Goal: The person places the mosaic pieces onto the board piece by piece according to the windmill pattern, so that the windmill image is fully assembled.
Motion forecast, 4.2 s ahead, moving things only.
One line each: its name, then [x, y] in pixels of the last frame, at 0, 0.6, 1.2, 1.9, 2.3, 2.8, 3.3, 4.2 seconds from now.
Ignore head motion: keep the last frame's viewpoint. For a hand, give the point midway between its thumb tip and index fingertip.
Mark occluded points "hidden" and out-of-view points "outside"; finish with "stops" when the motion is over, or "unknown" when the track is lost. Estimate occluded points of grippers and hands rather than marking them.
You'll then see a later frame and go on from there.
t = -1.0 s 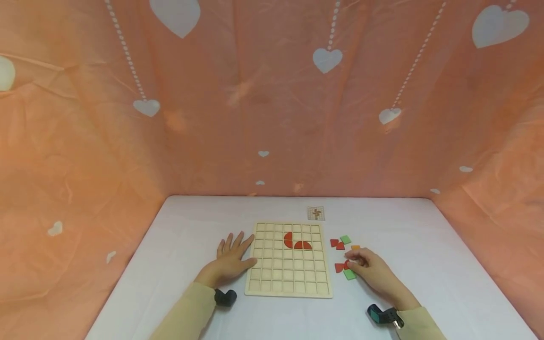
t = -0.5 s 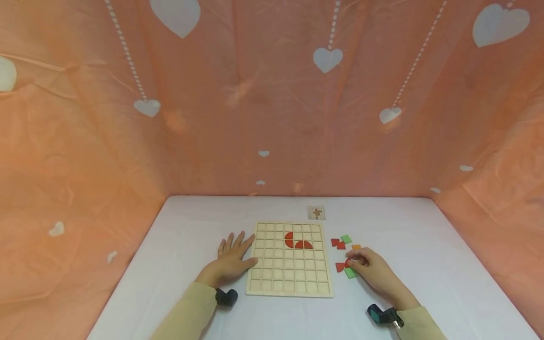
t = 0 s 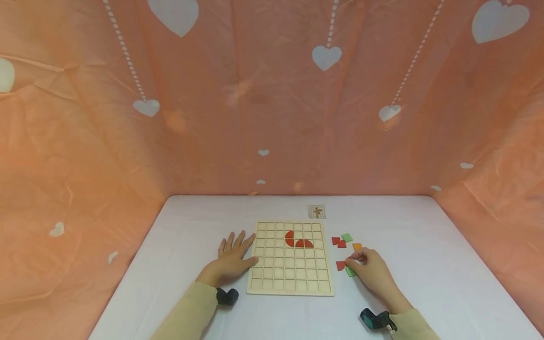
red quarter-circle tile: [348, 262] [348, 259] [344, 258] [293, 251] [277, 251] stops
right hand: [346, 261] [346, 263] [343, 258] [292, 251] [276, 250] [275, 250] [276, 250] [318, 247]

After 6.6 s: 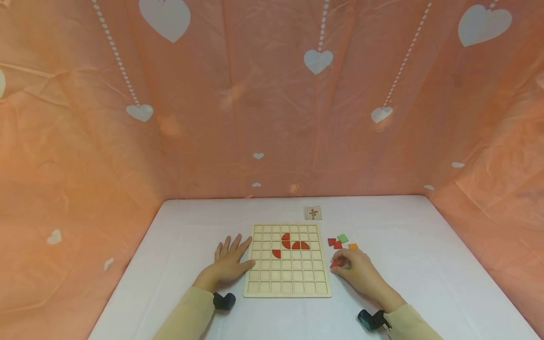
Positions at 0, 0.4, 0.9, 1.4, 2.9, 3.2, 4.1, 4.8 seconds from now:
red quarter-circle tile: [335, 263] [331, 257] [310, 251] [289, 253] stops
right hand: [328, 266] [327, 255] [309, 247] [288, 249] [284, 254] [283, 254] [311, 249] [334, 248]

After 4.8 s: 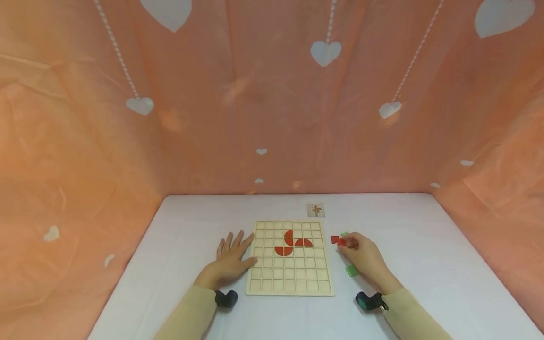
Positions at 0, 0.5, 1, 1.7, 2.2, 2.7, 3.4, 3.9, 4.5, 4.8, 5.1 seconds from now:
red quarter-circle tile: [342, 243] [342, 241] [342, 240] [345, 248] [341, 249] [342, 249] [304, 249] [300, 251] stops
right hand: [337, 246] [337, 243] [337, 242] [339, 250] [340, 250] [344, 250] [303, 249] [298, 251] stops

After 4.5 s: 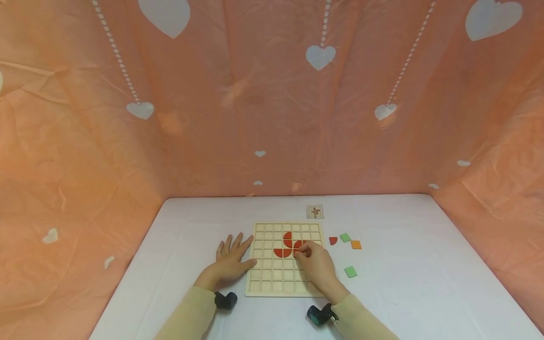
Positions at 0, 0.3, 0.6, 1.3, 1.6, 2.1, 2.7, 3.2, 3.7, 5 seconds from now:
red quarter-circle tile: [333, 240] [333, 240] [333, 240] [333, 240] [333, 240] [333, 240] [333, 241] [327, 243] [304, 261] [298, 263]
right hand: [294, 254] [294, 255] [293, 255] [311, 240] [328, 239] [331, 242] [330, 243] [324, 246] [300, 265] [297, 262]

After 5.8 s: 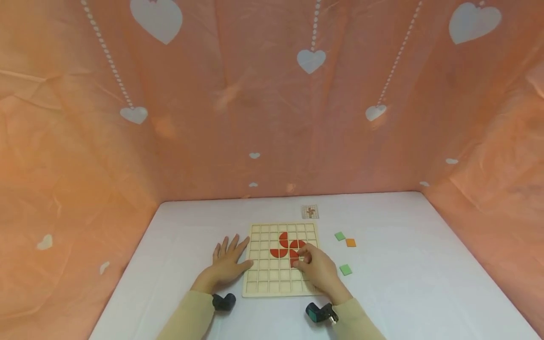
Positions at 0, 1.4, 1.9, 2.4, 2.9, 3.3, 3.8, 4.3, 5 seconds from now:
green square tile: [340, 236] [340, 236] [340, 236] [338, 234] [342, 234] [344, 233] [333, 231] [297, 249] [283, 262]
right hand: [293, 261] [338, 230] [336, 235] [336, 236] [341, 235] [344, 231] [331, 231] [295, 250] [281, 260]

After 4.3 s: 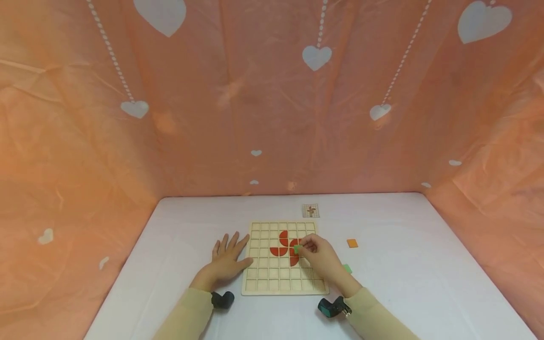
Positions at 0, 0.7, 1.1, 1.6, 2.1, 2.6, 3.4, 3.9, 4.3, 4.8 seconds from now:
green square tile: [298, 248] [284, 261] stops
right hand: [296, 249] [281, 259] [281, 260] [280, 262] [291, 254] [334, 242] [347, 243] [347, 245] [349, 247] [352, 248]

